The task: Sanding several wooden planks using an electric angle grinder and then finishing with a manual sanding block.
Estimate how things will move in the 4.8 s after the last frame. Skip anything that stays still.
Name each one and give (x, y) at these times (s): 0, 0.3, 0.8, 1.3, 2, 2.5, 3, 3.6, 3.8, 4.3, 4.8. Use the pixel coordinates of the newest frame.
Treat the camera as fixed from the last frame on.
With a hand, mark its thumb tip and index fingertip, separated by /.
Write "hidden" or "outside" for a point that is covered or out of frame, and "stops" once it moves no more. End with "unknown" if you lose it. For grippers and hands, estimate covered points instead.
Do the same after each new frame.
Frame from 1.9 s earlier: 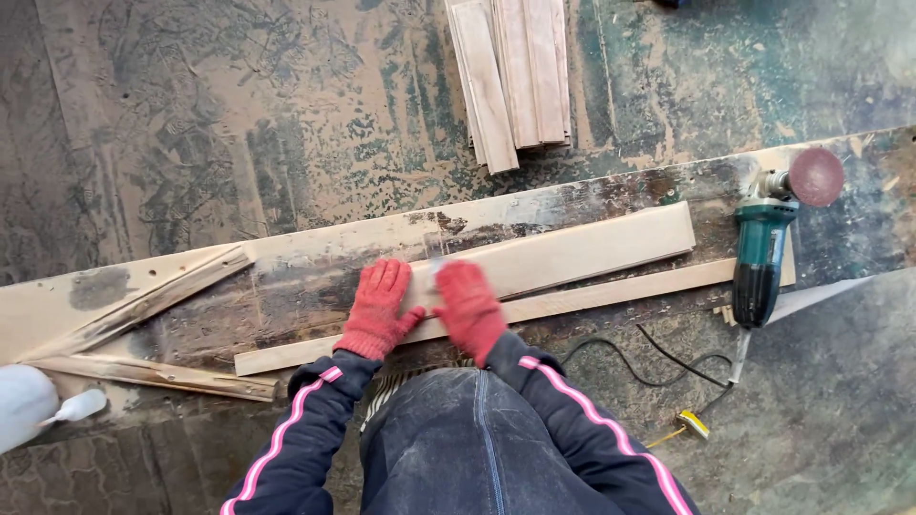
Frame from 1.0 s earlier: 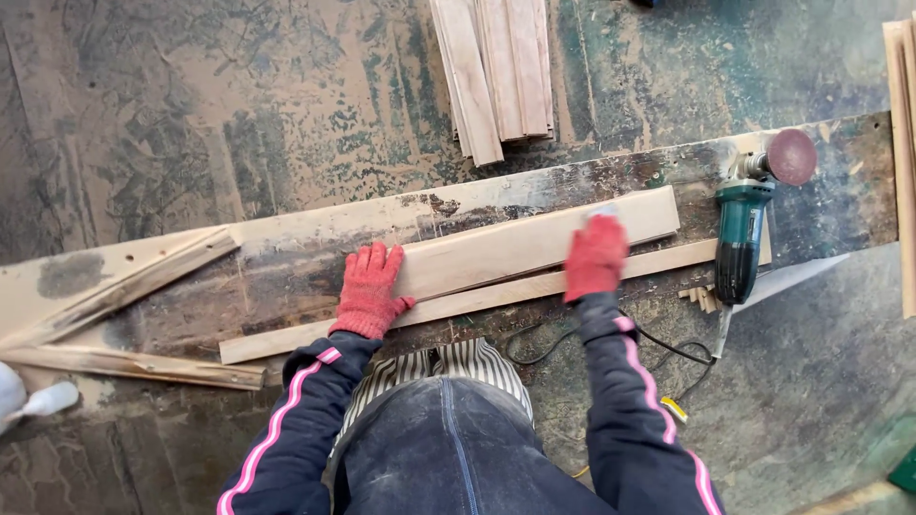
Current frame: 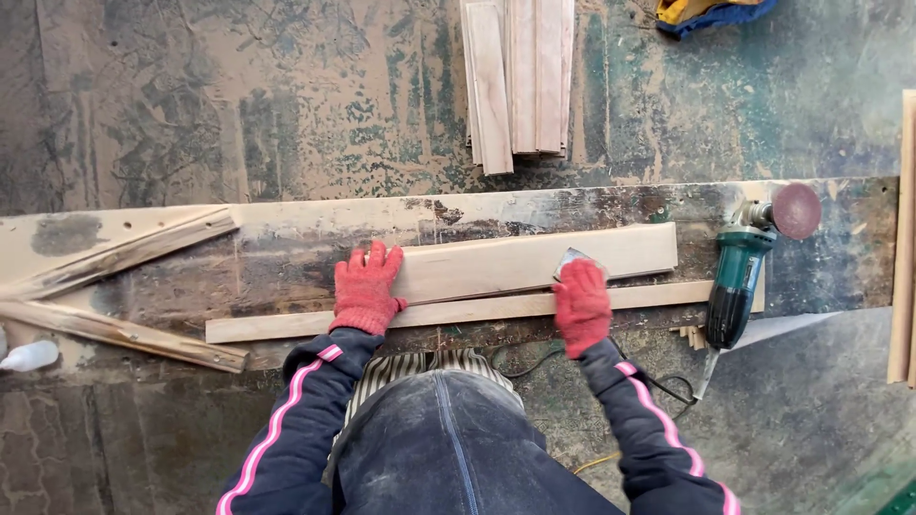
small gray-white sanding pad: (578, 266) (412, 271) (416, 262) (471, 260) (554, 245) (514, 247) (515, 272) (646, 245) (627, 244) (670, 234) (649, 220)
left hand: (402, 306)/(396, 251) (405, 302)/(384, 249) (400, 297)/(383, 251) (406, 303)/(382, 251) (408, 302)/(386, 251) (411, 296)/(388, 246) (413, 294)/(393, 244) (428, 286)/(404, 235) stops
right hand: (553, 291)/(559, 270) (407, 297)/(414, 274) (399, 298)/(397, 270) (462, 283)/(466, 276) (549, 259)/(550, 256) (510, 261)/(511, 254) (510, 288)/(513, 290) (636, 261)/(647, 248) (617, 260)/(633, 250) (639, 237)/(665, 230) (621, 232)/(635, 229)

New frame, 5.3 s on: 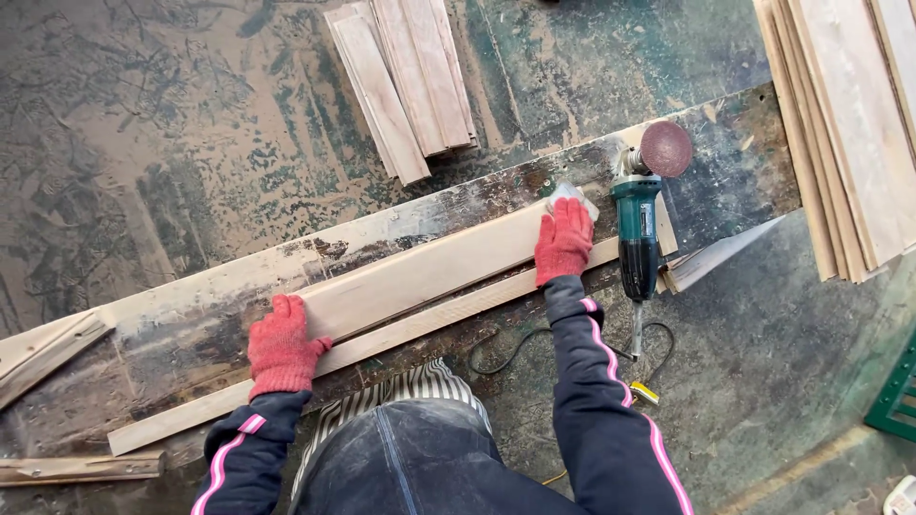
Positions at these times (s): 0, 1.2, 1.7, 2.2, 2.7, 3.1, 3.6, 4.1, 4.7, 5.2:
wide pale wooden planks: (441, 267) (411, 266) (324, 254) (428, 263) stops
small gray-white sanding pad: (570, 200) (599, 339) (626, 332) (594, 320) (530, 227) (454, 227) (422, 239) (430, 234) (455, 216) (471, 250)
left hand: (329, 342)/(291, 300) (474, 293)/(460, 274) (375, 275)/(365, 274) (440, 308)/(434, 313) (332, 279)/(300, 255) (322, 265)/(292, 243) (328, 260)/(295, 237) (329, 258)/(295, 236) (322, 262)/(289, 238) (316, 258)/(286, 235)
right hand: (546, 217)/(560, 200) (594, 347)/(602, 342) (624, 343)/(627, 338) (592, 331)/(598, 326) (514, 246)/(530, 221) (444, 250)/(453, 222) (405, 265)/(417, 233) (411, 274)/(425, 232) (445, 245)/(454, 232) (454, 269)/(469, 245)

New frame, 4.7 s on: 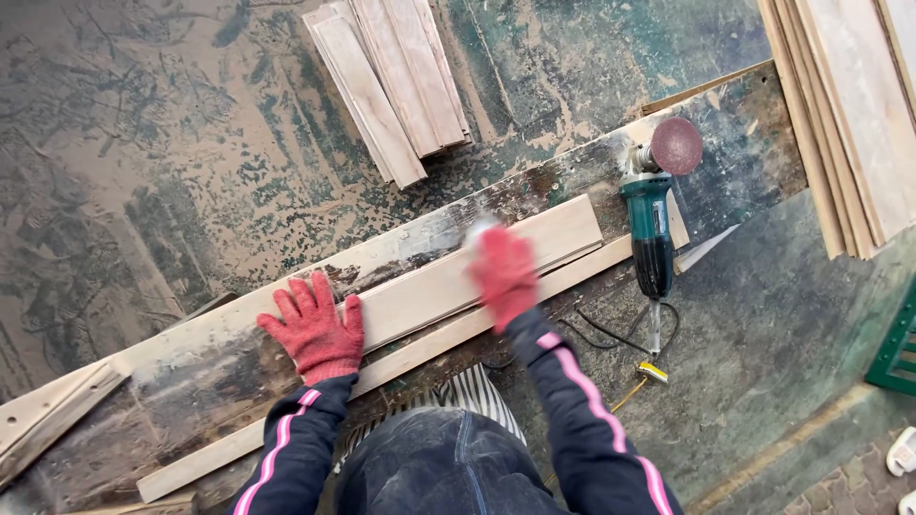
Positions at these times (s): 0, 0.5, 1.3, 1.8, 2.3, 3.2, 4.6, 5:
small gray-white sanding pad: (484, 232) (503, 266) (422, 306) (531, 255) (587, 225) (594, 194) (551, 259) (593, 205)
left hand: (356, 299)/(317, 276) (350, 296)/(314, 273) (355, 294)/(318, 271) (357, 292)/(319, 268) (363, 294)/(322, 272) (362, 290)/(322, 270) (504, 248)/(494, 217) (523, 244)/(512, 212)
right hand: (476, 262)/(484, 249) (486, 286)/(501, 261) (401, 355)/(415, 307) (498, 282)/(527, 253) (552, 244)/(587, 225) (559, 217)/(590, 195) (527, 290)/(546, 258) (559, 234)/(587, 210)

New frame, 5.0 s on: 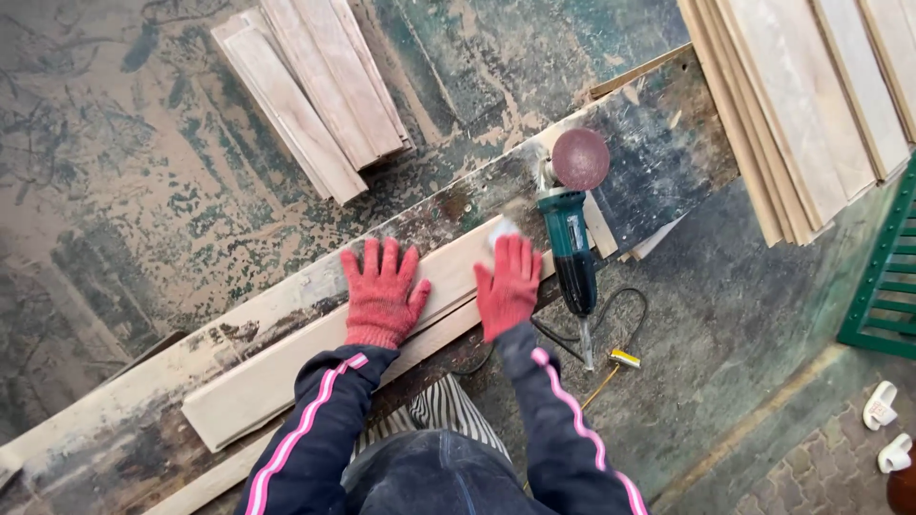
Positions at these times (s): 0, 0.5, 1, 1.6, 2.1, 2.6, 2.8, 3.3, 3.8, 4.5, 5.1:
small gray-white sanding pad: (504, 233) (501, 252) (515, 228) (515, 227) (511, 227) (514, 220) (508, 249) (514, 224) (494, 219) (510, 229) (500, 239)
right hand: (470, 266)/(499, 238) (471, 272)/(501, 245) (478, 257)/(510, 235) (479, 252)/(513, 230) (495, 246)/(513, 228) (501, 232)/(511, 233) (495, 253)/(504, 254) (501, 235)/(507, 241) (478, 234)/(486, 237) (495, 242)/(502, 244) (481, 249)/(489, 244)

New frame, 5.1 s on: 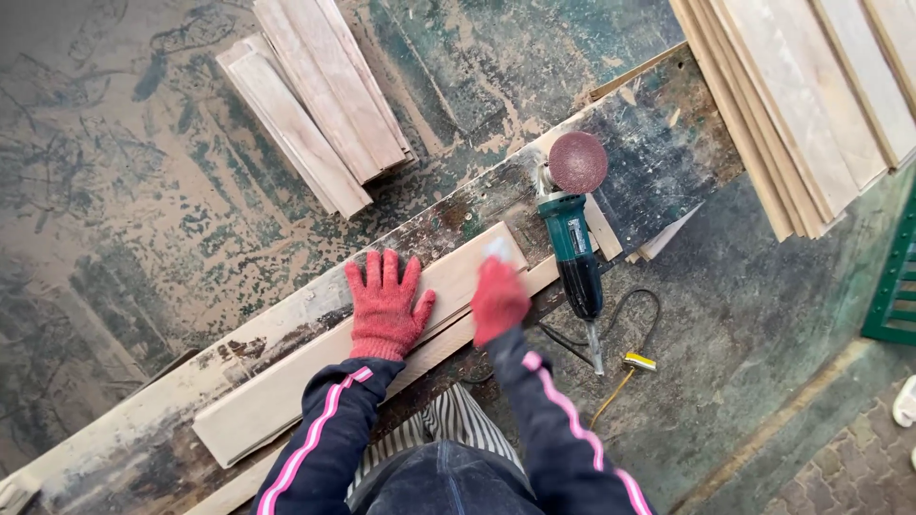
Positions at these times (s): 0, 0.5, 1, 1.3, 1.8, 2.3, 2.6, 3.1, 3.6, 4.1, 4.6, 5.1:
small gray-white sanding pad: (497, 252) (490, 236) (457, 275) (275, 400) (253, 383) (381, 308) (380, 323) (405, 340) (455, 304) (452, 300) (443, 317) (485, 281)
left hand: (432, 289)/(414, 258) (408, 306)/(382, 275) (239, 452)/(179, 427) (245, 477)/(189, 421) (236, 476)/(191, 422) (235, 475)/(190, 422) stops
right hand: (477, 262)/(486, 257) (481, 247)/(492, 248) (443, 297)/(451, 277) (288, 423)/(272, 401) (264, 425)/(259, 389) (367, 333)/(386, 310) (375, 364)/(377, 330) (391, 372)/(392, 345) (431, 328)/(448, 314) (435, 325)/(448, 308) (411, 346)/(426, 320) (451, 310)/(470, 284)

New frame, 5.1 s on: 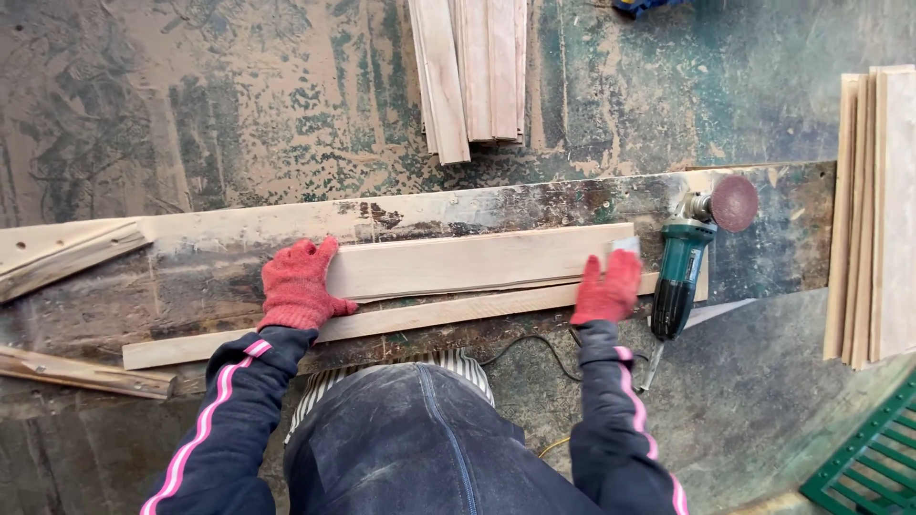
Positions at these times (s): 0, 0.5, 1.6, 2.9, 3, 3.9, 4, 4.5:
small gray-white sanding pad: (625, 249) (472, 268) (373, 281) (563, 222) (621, 229) (493, 273) (552, 258) (562, 253)
right hand: (582, 261)/(605, 248) (467, 304)/(468, 276) (370, 311)/(376, 276) (538, 250)/(552, 231) (593, 236)/(615, 222) (480, 300)/(501, 275) (533, 286)/(549, 269) (545, 275)/(560, 260)

